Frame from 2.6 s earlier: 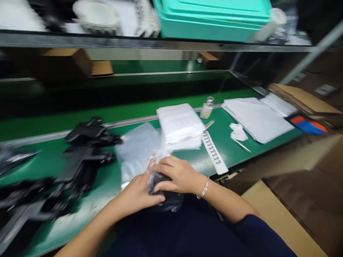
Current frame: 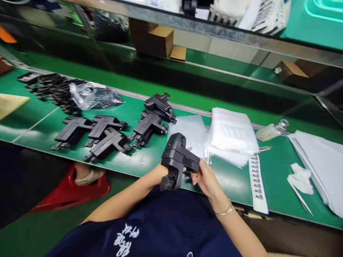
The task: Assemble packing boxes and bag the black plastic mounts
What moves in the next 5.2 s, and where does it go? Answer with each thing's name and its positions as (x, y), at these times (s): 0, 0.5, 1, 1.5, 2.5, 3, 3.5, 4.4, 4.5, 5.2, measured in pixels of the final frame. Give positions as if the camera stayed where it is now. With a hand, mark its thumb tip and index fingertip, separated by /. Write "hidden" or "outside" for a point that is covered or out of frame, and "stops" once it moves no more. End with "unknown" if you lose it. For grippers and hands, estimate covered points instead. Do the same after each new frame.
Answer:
black plastic mount: (178, 160) (201, 170) (211, 171) (209, 172) (196, 162) (204, 164) (206, 162) (205, 169) (202, 169) (204, 165)
left hand: (185, 167)/(187, 151) (199, 170)/(193, 158) (204, 178)/(206, 154) (202, 173)/(199, 157) (187, 153)/(186, 149) (198, 156)/(194, 148) (200, 154)/(195, 146) (202, 159)/(203, 145) (200, 151)/(203, 147) (190, 156)/(195, 156)
right hand: (203, 160)/(194, 161) (226, 167)/(219, 173) (234, 176)/(233, 169) (230, 186)/(229, 176) (216, 169)/(213, 168) (222, 167)/(217, 165) (226, 165)/(216, 165) unknown

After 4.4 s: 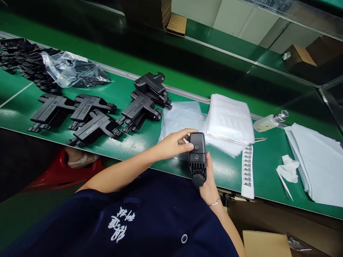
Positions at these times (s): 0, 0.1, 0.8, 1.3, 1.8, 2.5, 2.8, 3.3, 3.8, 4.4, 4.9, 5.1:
black plastic mount: (197, 157) (194, 157) (197, 153) (192, 156) (184, 142) (191, 145) (191, 145) (186, 144) (189, 151) stops
small barcode sticker: hidden hidden hidden hidden hidden (241, 181) (257, 188) (229, 164) (194, 152) stops
left hand: (195, 148)/(198, 132) (194, 139)/(197, 135) (183, 144)/(189, 144) (192, 138)/(194, 149) (188, 134)/(183, 124) (243, 183)/(241, 178) (238, 193)/(243, 173) (178, 133)/(183, 128) (184, 150)/(192, 142) (184, 150)/(192, 142) (185, 153)/(192, 148) (184, 158)/(190, 155)

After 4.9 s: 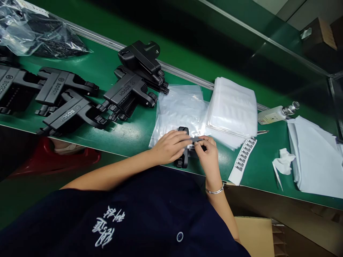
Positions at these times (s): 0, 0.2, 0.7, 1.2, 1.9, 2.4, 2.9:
black plastic mount: (186, 145) (188, 144) (191, 148) (195, 147) (220, 157) (221, 156) (226, 174)
small barcode sticker: (191, 146) (192, 146) (196, 145) (200, 145) hidden hidden hidden
clear plastic bag: (178, 117) (178, 117) (178, 117) (178, 117) (177, 136) (178, 120) (180, 118)
left hand: (183, 147)/(191, 141) (182, 152)/(188, 149) (189, 156)/(196, 152) (168, 135)/(171, 131) (168, 170)/(177, 170) (172, 147)/(169, 149) (180, 144)/(177, 144)
right hand: (195, 142)/(195, 148) (200, 145)/(199, 144) (203, 154)/(204, 139) (208, 154)/(203, 145) (234, 168)/(231, 156) (236, 170)/(231, 158) (228, 170)/(220, 154)

